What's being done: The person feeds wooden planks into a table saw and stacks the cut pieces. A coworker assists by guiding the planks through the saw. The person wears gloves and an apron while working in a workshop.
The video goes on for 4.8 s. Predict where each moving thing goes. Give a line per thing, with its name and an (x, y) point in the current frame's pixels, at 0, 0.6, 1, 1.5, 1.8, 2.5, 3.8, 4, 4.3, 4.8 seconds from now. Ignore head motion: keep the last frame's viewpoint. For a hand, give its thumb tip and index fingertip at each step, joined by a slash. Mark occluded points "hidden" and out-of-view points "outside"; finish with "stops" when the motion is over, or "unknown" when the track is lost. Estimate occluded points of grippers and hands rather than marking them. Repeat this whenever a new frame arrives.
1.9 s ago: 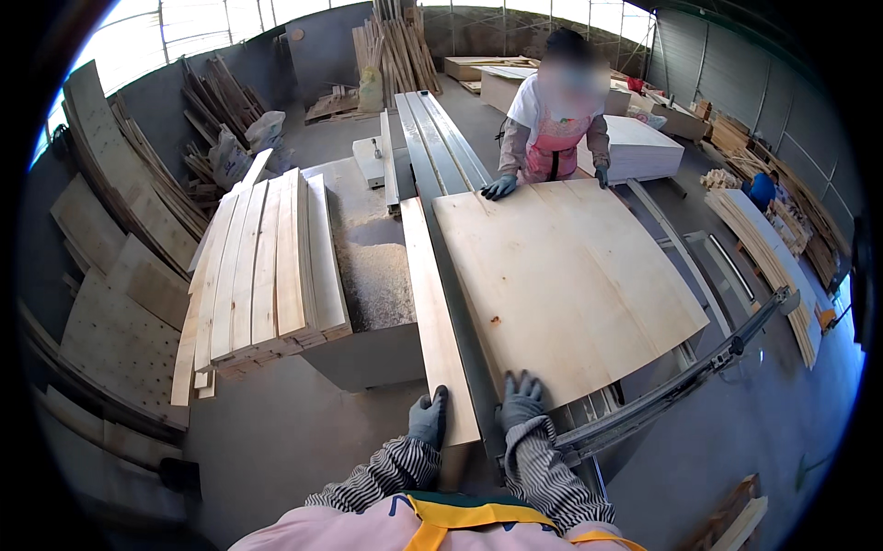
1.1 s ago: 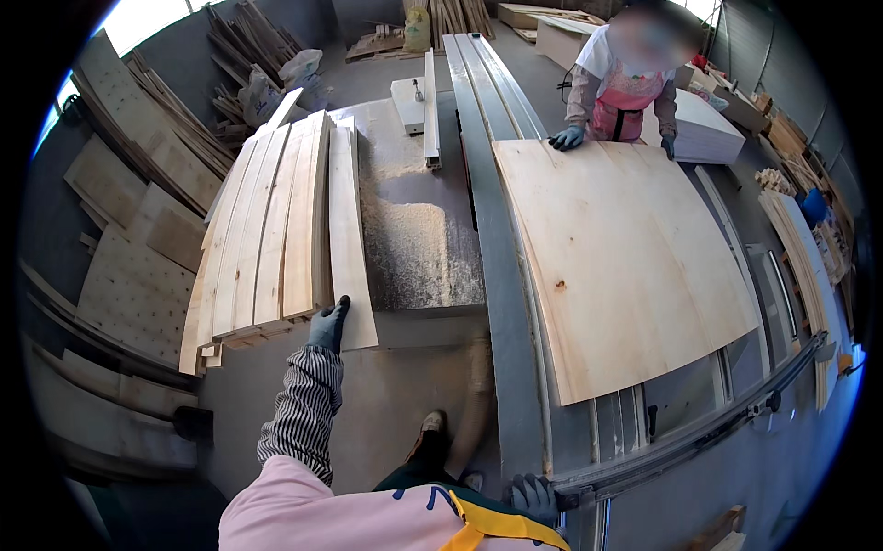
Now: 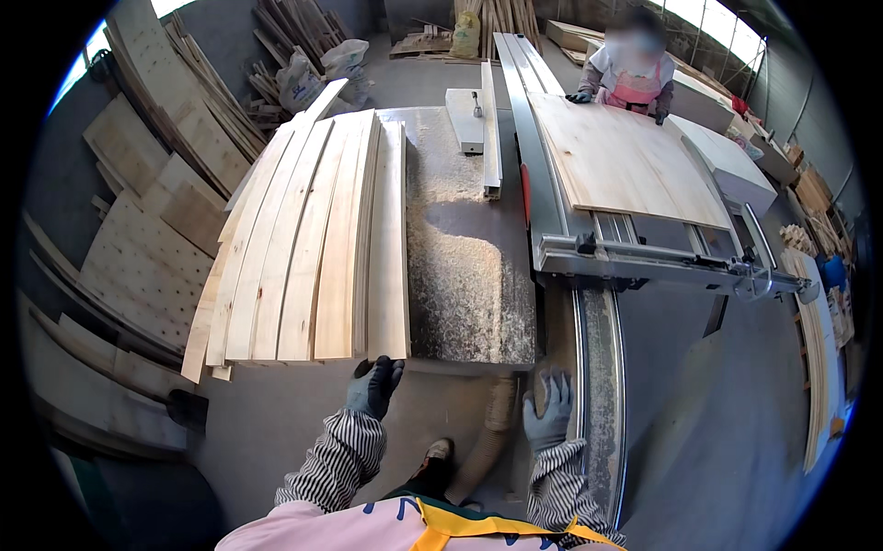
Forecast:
large plywood sheet: (624, 158) (624, 158) (624, 158) (624, 158) (624, 158) (624, 158) (617, 206) (619, 229) (640, 289) (681, 427)
sliding saw carriage with fence: (655, 262) (655, 262) (655, 262) (655, 262) (655, 262) (655, 262) (683, 307) (685, 334) (705, 397) (702, 496)
narrow plywood strip: hidden hidden hidden hidden hidden hidden (511, 215) (511, 215) (511, 215) (539, 459)
left hand: (380, 357)/(382, 357) (392, 365)/(390, 376) (419, 482)/(418, 488) (432, 494)/(433, 495) (431, 491)/(432, 494) (426, 491)/(426, 493) (390, 465)/(392, 470) (408, 450)/(410, 457) (479, 375)/(488, 389) (500, 459)/(493, 459)
right hand: (528, 402)/(547, 373) (536, 484)/(555, 467) (548, 512)/(566, 500) (558, 521)/(576, 511) (559, 519)/(577, 509) (550, 518)/(566, 506) (544, 293)/(562, 270) (538, 327)/(556, 313) (536, 401)/(555, 381) (526, 496)/(547, 477)

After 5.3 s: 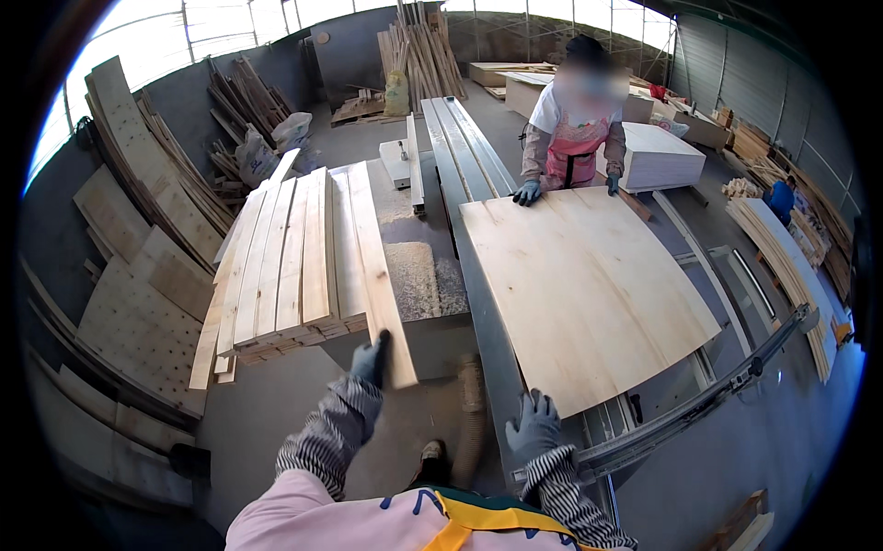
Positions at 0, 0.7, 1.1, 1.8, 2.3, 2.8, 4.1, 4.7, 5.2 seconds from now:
large plywood sheet: (586, 287) (473, 126) stops
sliding saw carriage with fence: (683, 413) (651, 370) (581, 259) (530, 164) stops
narrow plywood strip: (374, 269) (355, 243) stops
left hand: (385, 331)/(391, 346) (344, 323)/(351, 327) (356, 321)/(360, 328) (380, 425)/(384, 432) (400, 428)/(406, 434) (409, 434)/(415, 439) (404, 441)/(410, 445) stops
right hand: (513, 425)/(531, 397) (514, 462)/(516, 448) (496, 367)/(500, 350) (485, 417)/(493, 397) (512, 445)/(522, 430) (525, 449)/(535, 436) (513, 452)/(523, 439) stops

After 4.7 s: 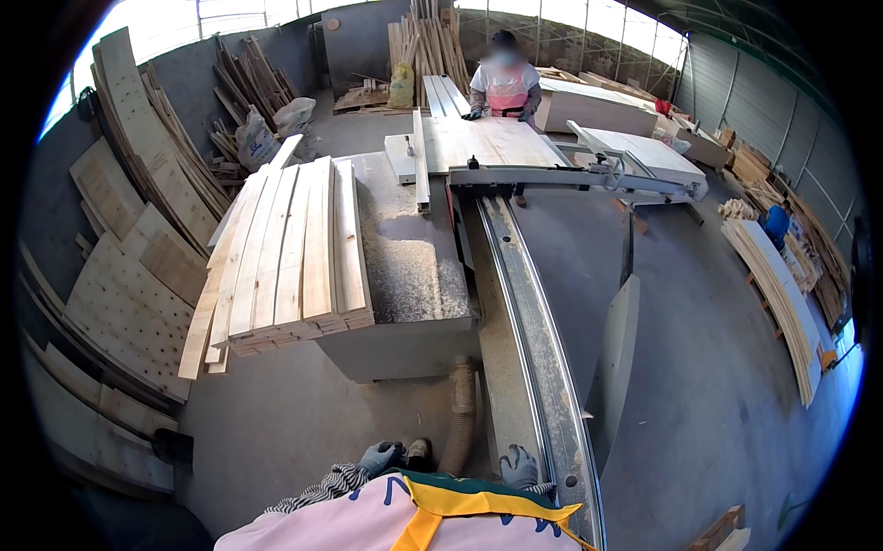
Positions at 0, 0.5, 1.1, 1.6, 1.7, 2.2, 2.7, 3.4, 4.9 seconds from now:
large plywood sheet: (490, 143) (490, 143) (490, 143) (442, 143) (446, 145) (459, 137) (497, 166) (589, 275) (523, 133)
sliding saw carriage with fence: (549, 178) (549, 178) (549, 178) (517, 189) (523, 197) (564, 227) (612, 302) (676, 406) (581, 278)
narrow plywood strip: hidden hidden (424, 170) (424, 170) (424, 170) (424, 170) (449, 242) (445, 314) (353, 222)
left hand: (397, 445)/(402, 449) (397, 446)/(401, 451) (378, 444)/(383, 450) (365, 439)/(369, 445) (365, 436)/(369, 442) (419, 372)/(422, 378) (442, 316)/(453, 333) (438, 417)/(436, 426) (348, 320)/(356, 331)
right hand: (503, 460)/(513, 448) (499, 459)/(509, 446) (501, 346)/(507, 332) (471, 244)/(477, 229) (472, 248)/(478, 235) (473, 288)/(485, 279) (485, 361)/(496, 343) (511, 411)/(528, 384) (491, 356)/(497, 342)

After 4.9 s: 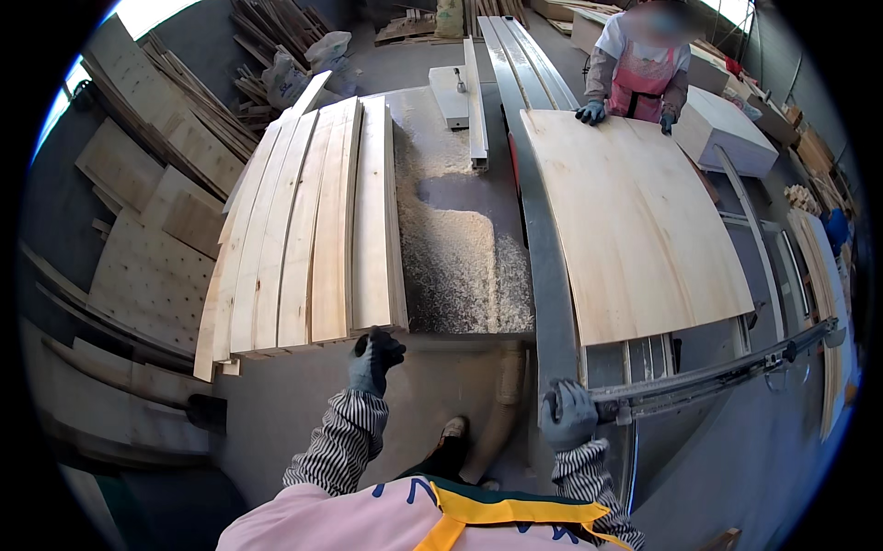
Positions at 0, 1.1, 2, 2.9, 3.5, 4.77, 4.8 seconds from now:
sliding saw carriage with fence: (697, 383) (786, 317) stops
left hand: (374, 329)/(385, 340) (424, 455)/(431, 459) (437, 458)/(440, 460) (429, 457)/(433, 459) (425, 459)/(429, 462) (398, 454)/(404, 457) (396, 455)/(402, 458)
right hand: (548, 398)/(559, 382) (538, 486)/(550, 471) (544, 484)/(555, 470) (537, 483)/(549, 469) (533, 484)/(545, 471) (564, 378)/(571, 362) (567, 362)/(573, 346)

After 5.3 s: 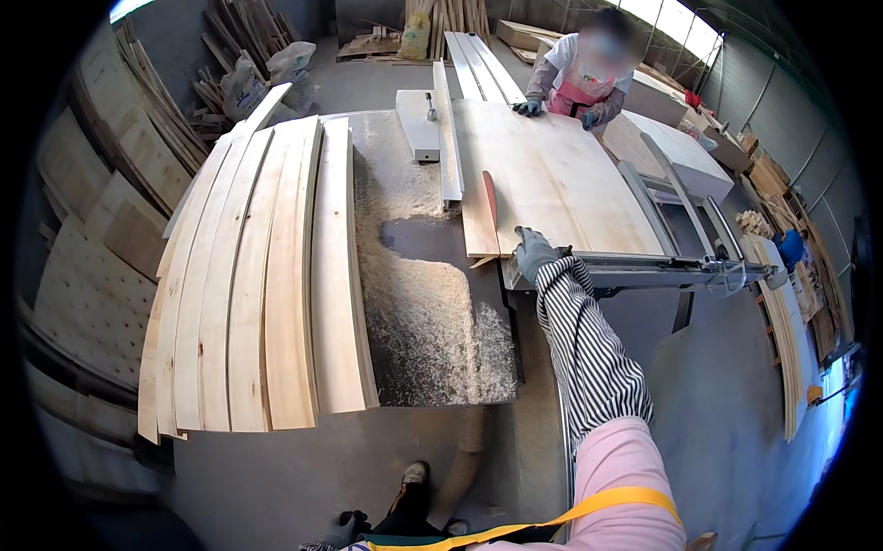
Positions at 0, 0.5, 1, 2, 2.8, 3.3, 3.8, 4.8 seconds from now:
large plywood sheet: (559, 179) (596, 212) (715, 385) (725, 309) stops
sliding saw carriage with fence: (635, 273) (664, 312) (716, 416) hidden (716, 544) (711, 474) (751, 415) (751, 415)
narrow plywood strip: (473, 183) (473, 183) (515, 312) (415, 416) (352, 324) (325, 268) (326, 260) (326, 260)
left hand: (355, 513)/(360, 514) (424, 457)/(429, 458) (461, 388)/(472, 405) (403, 484)/(400, 475) (360, 461)/(370, 456) (339, 394)/(353, 405) (361, 483)/(372, 491) (408, 539)/(416, 538)
right hand: (519, 248)/(523, 230) (516, 307)/(524, 303) (525, 411)/(533, 400) outside outside (526, 437)/(537, 418) (477, 500)/(487, 478) (525, 540)/(534, 526)

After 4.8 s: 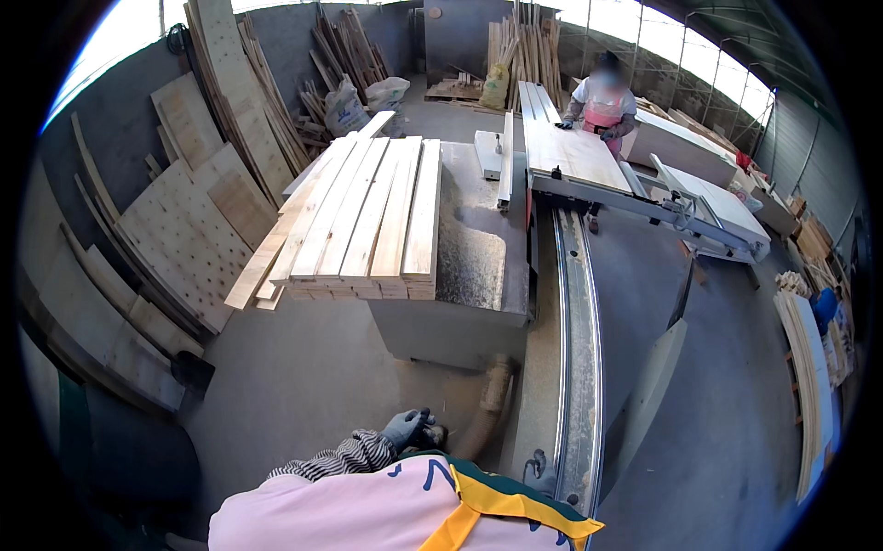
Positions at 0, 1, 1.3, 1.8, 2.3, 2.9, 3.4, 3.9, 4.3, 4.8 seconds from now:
large plywood sheet: (573, 154) (573, 154) (573, 154) (573, 154) (573, 154) (573, 154) (546, 149) (577, 161) (599, 203) (635, 269)
sliding saw carriage with fence: (628, 204) (628, 204) (628, 204) (628, 204) (628, 204) (628, 204) (606, 215) (658, 283) (677, 359) (688, 436)
narrow plywood strip: hidden hidden hidden hidden hidden (512, 159) (512, 159) (530, 201) (527, 241) (528, 279)
left hand: (427, 410)/(432, 422) (417, 403)/(423, 416) (410, 397)/(414, 411) (408, 394)/(413, 409) (417, 400)/(421, 414) (401, 400)/(409, 416) (421, 372)/(423, 388) (489, 302)/(497, 323) (508, 334)/(500, 345) (465, 400)/(458, 406)
right hand: (523, 465)/(534, 454) (524, 433)/(532, 423) (523, 408)/(533, 397) (516, 411)/(524, 400) (529, 423)/(538, 413) (546, 288)/(555, 273) (531, 265)/(545, 259) (530, 321)/(542, 312) (525, 382)/(540, 367) (544, 400)/(563, 387)

